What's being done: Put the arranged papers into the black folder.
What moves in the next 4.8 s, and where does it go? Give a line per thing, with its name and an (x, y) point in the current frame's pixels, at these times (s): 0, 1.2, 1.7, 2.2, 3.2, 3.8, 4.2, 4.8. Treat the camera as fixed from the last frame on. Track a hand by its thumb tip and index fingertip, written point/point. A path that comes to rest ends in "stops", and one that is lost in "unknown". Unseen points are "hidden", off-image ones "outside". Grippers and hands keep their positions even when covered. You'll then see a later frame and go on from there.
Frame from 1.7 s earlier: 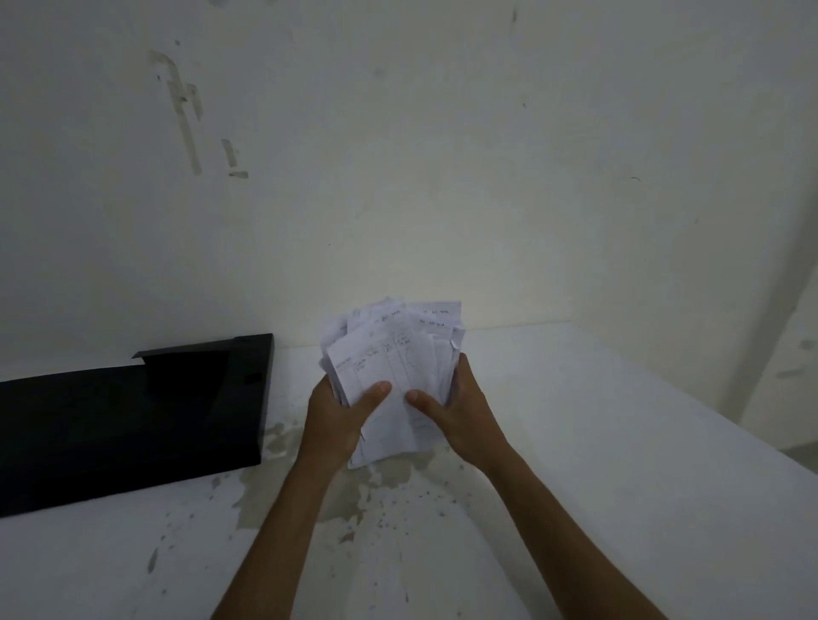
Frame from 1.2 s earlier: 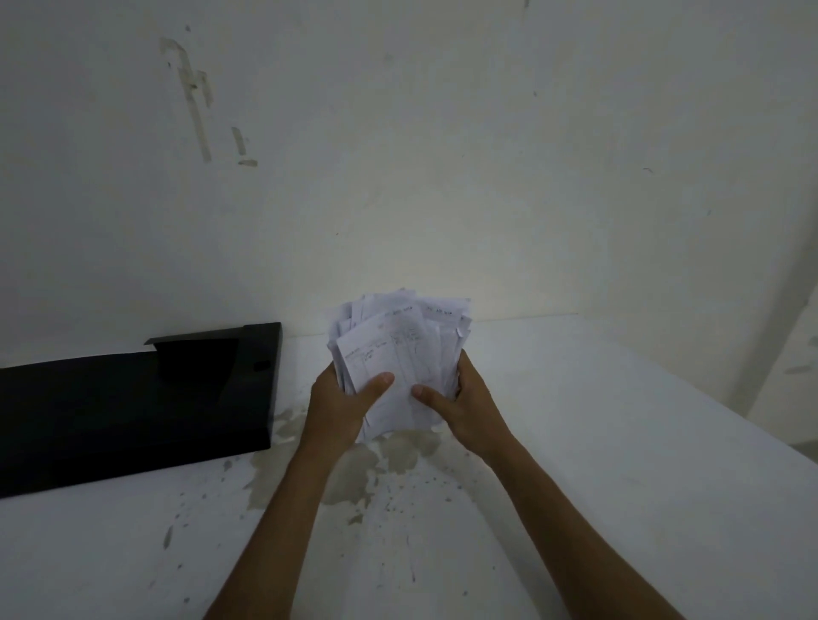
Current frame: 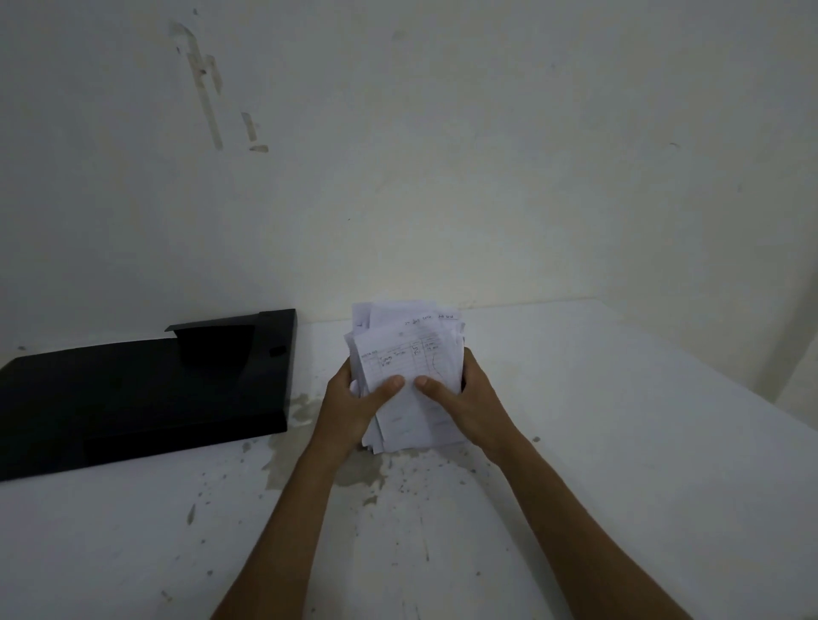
stack of white papers: (408, 376) (416, 368) (414, 384) (396, 356) (404, 381) (398, 374) (400, 376) (409, 375)
left hand: (402, 378)/(383, 351) (391, 346)/(337, 309) (391, 364)/(378, 347) (368, 364)/(356, 347) (388, 391)/(352, 352) (388, 385)/(346, 353) (386, 382)/(340, 346) (388, 381)/(351, 347)
right hand: (416, 377)/(436, 347) (421, 360)/(429, 333) (414, 371)/(424, 342) (432, 343)/(442, 325) (436, 391)/(451, 354) (429, 353)/(431, 323) (420, 333)/(438, 300) (470, 321)/(468, 317)

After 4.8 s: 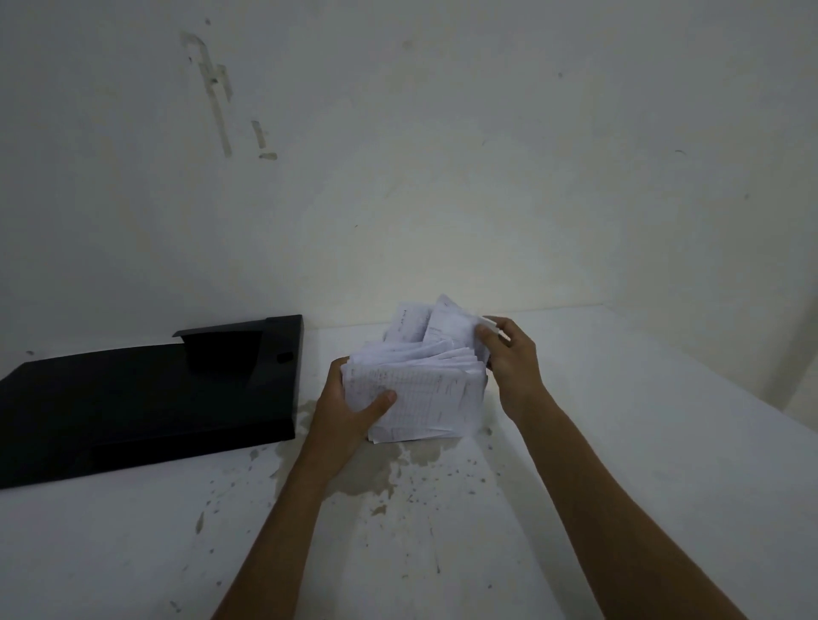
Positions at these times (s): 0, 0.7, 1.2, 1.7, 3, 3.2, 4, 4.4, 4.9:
right hand: (478, 329)/(475, 325) (464, 322)/(466, 307) (463, 302)/(465, 302) (463, 308)/(458, 306) (482, 332)/(472, 322) (423, 305)/(421, 282) (467, 316)/(464, 314) (427, 313)/(418, 312) (469, 324)/(448, 320)

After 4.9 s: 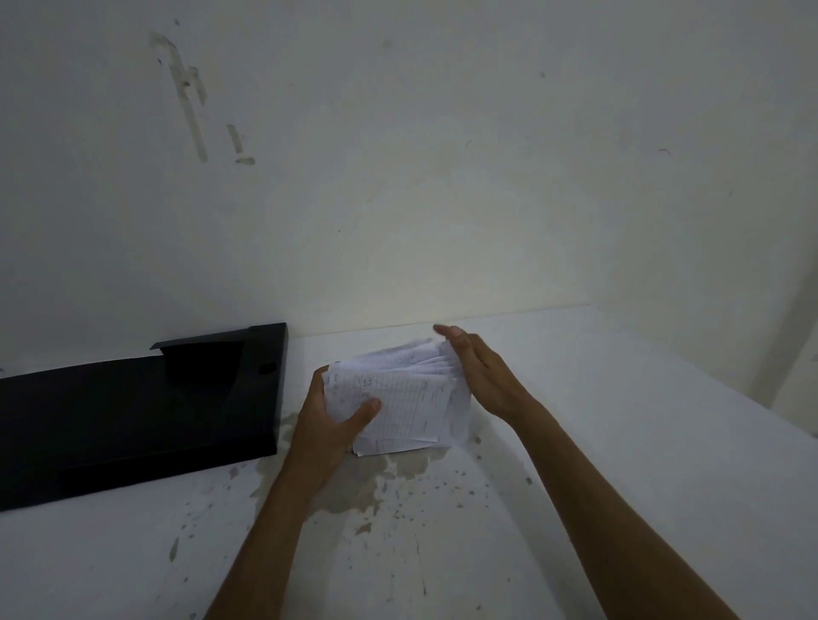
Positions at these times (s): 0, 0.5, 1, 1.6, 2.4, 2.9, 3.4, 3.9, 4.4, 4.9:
left hand: (387, 397)/(345, 365) (381, 401)/(344, 366) (380, 386)/(334, 343) (370, 383)/(354, 342) (365, 387)/(362, 356) (368, 390)/(365, 358) (364, 392)/(363, 356) (370, 391)/(361, 355) (367, 390)/(336, 354) (360, 384)/(344, 371)
right hand: (455, 332)/(434, 327) (414, 395)/(457, 345) (421, 397)/(442, 366) (405, 393)/(415, 339) (414, 401)/(434, 340) (406, 394)/(430, 340) (399, 394)/(419, 333) (398, 392)/(416, 345) (398, 388)/(405, 352) (415, 383)/(432, 364)

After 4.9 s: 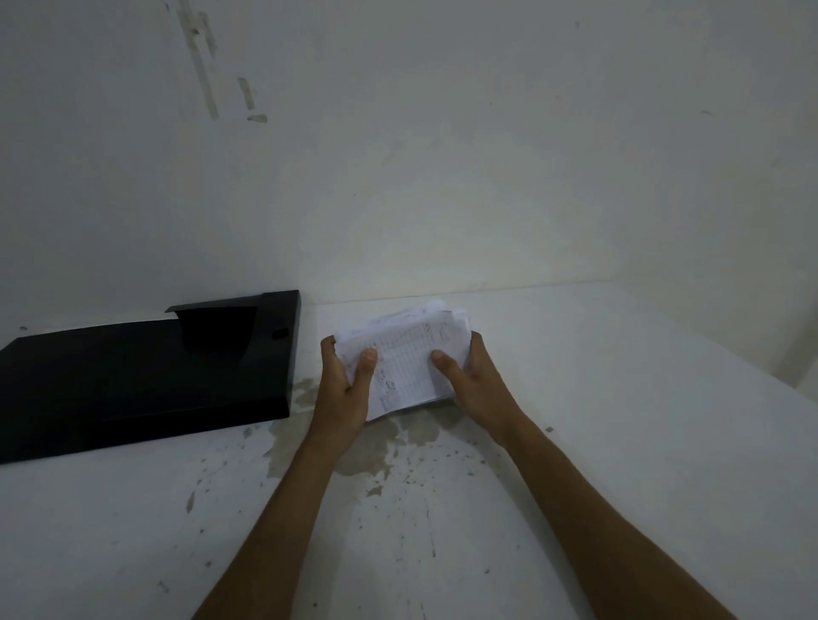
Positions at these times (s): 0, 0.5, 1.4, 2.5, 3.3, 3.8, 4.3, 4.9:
stack of white papers: (404, 360) (404, 372) (419, 389) (411, 386) (411, 349) (405, 364) (425, 336) (417, 356)
left hand: (373, 350)/(356, 337) (379, 366)/(359, 343) (383, 342)/(397, 350) (401, 368)/(394, 352) (389, 361)/(379, 343) (378, 343)/(362, 329) (386, 344)/(376, 336) (391, 330)/(391, 329)
right hand: (429, 351)/(446, 334) (434, 373)/(450, 344) (437, 349)/(430, 342) (411, 371)/(413, 347) (417, 374)/(435, 336) (435, 371)/(433, 361) (448, 319)/(446, 310) (437, 308)/(436, 304)

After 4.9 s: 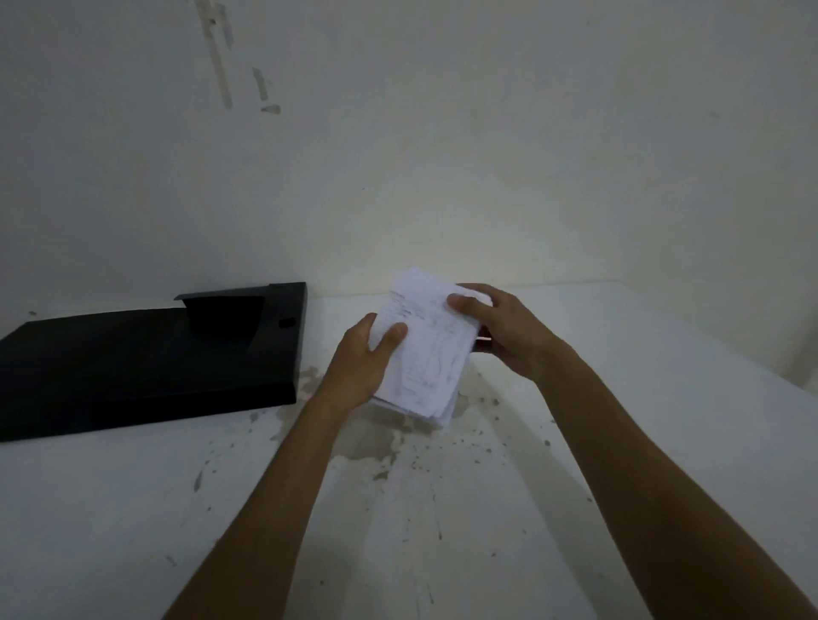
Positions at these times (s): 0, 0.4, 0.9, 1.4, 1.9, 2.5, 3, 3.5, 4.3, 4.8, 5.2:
stack of white papers: (426, 345) (409, 322) (412, 333) (406, 337) (407, 341) (413, 338) (365, 313) (227, 302) (227, 337) (236, 335) (229, 330)
left hand: (401, 318)/(400, 319) (386, 325)/(371, 311) (389, 345)/(382, 338) (392, 330)/(381, 327) (394, 330)/(379, 319) (395, 330)/(388, 327) (339, 296)/(336, 291) (206, 298)/(198, 285) (219, 324)/(208, 345) (224, 324)/(235, 337) (125, 334)/(134, 332)
right hand: (447, 298)/(446, 296) (427, 319)/(436, 297) (427, 346)/(439, 328) (401, 321)/(409, 273) (391, 319)/(390, 279) (443, 313)/(456, 287) (389, 286)/(395, 289) (261, 291)/(286, 270) (280, 321)/(296, 311) (276, 325)/(295, 314) (165, 353)/(202, 328)

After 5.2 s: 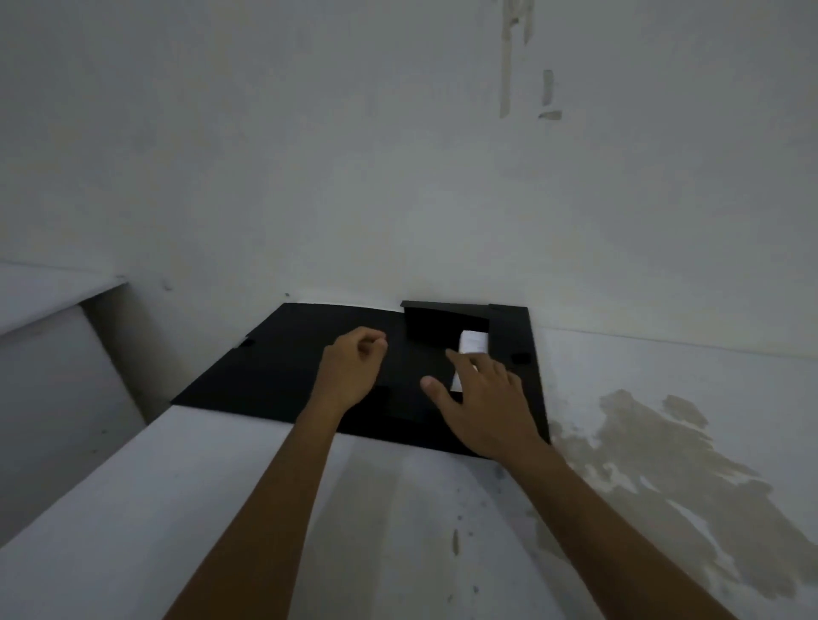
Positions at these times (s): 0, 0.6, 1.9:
black box folder: (380, 376) (391, 373) (452, 373)
left hand: (382, 341)/(385, 339) (229, 371)/(194, 357) (490, 389)/(474, 358)
right hand: (426, 376)/(448, 350) (378, 398)/(413, 368) (543, 351)/(539, 343)

